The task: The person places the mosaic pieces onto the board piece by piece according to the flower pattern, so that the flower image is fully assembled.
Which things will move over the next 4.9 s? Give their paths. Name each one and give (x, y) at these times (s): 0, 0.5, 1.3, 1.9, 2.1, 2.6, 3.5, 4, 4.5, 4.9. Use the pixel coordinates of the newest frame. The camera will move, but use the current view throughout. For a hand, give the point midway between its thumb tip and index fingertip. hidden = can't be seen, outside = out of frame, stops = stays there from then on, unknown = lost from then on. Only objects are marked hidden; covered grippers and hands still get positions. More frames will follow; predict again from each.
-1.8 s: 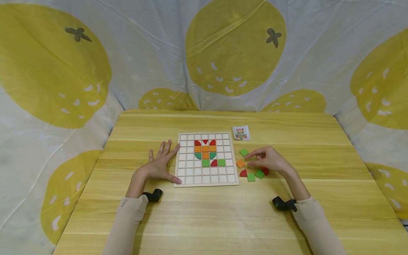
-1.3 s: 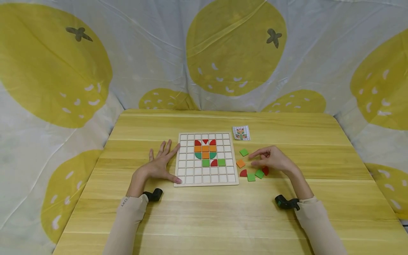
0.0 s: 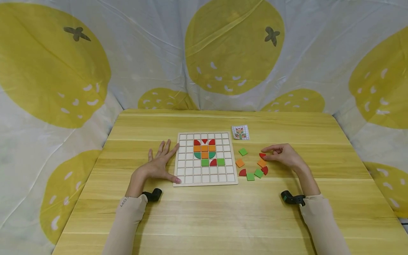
red quarter-circle tile: (262, 155) (261, 154) (257, 156) (255, 158) (254, 158) (251, 156) (224, 167) stops
right hand: (260, 155) (260, 154) (254, 156) (251, 159) (250, 160) (246, 158) (219, 169) stops

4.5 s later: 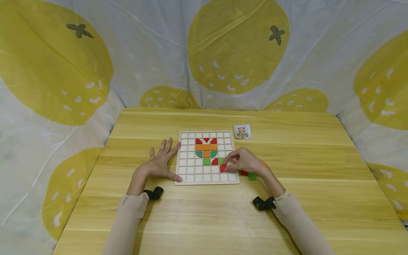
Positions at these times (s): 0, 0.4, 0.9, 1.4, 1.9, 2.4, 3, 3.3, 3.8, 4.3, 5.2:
orange square tile: (242, 162) (242, 162) (242, 162) (242, 162) (242, 162) (242, 162) (243, 163) (245, 162) (244, 162) (244, 163) (216, 170)
right hand: (220, 169) (219, 169) (222, 164) (242, 156) (251, 154) (240, 162) (239, 164) (241, 164) (244, 164) (242, 164) (215, 172)

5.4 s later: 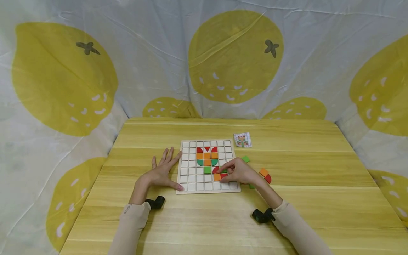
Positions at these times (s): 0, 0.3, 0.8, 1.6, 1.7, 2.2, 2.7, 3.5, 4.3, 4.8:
green square tile: (246, 159) (246, 159) (246, 159) (246, 159) (245, 159) (243, 161) (237, 160) (209, 178) stops
right hand: (215, 179) (214, 178) (216, 176) (244, 161) (243, 161) (242, 162) (234, 162) (207, 180) (205, 179) (213, 172)

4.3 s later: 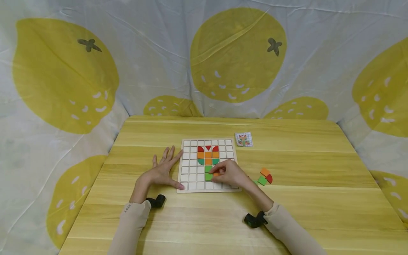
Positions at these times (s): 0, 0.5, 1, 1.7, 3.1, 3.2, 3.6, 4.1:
green square tile: (254, 184) (254, 184) (254, 184) (254, 184) (253, 170) (252, 168) (232, 172) (210, 184)
right hand: (206, 178) (213, 172) (240, 165) (251, 173) (250, 171) (250, 170) (229, 174) (208, 186)

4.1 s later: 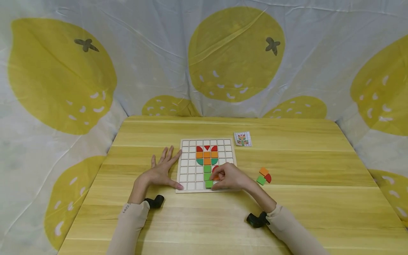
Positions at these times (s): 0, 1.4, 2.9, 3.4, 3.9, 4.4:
red quarter-circle tile: (268, 178) (268, 178) (263, 174) (257, 169) (258, 168) (259, 162)
orange square tile: (264, 171) (264, 171) (260, 167) (253, 165) stops
right hand: (207, 187) (215, 179) (261, 171) (255, 167) (255, 167) (257, 163)

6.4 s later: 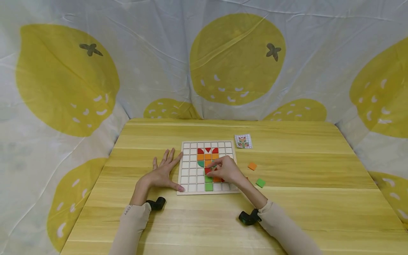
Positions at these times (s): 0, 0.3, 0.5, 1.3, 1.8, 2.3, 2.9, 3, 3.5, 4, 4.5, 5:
green square tile: (260, 183) (260, 183) (260, 183) (260, 183) (260, 183) (260, 183) (258, 180) (256, 175) (256, 173) (236, 166) (202, 172) (194, 171)
right hand: (203, 173) (196, 175) (195, 174) (196, 174) (215, 166) (245, 169) (255, 179) (254, 176) (254, 175) (233, 168) (199, 173) (190, 172)

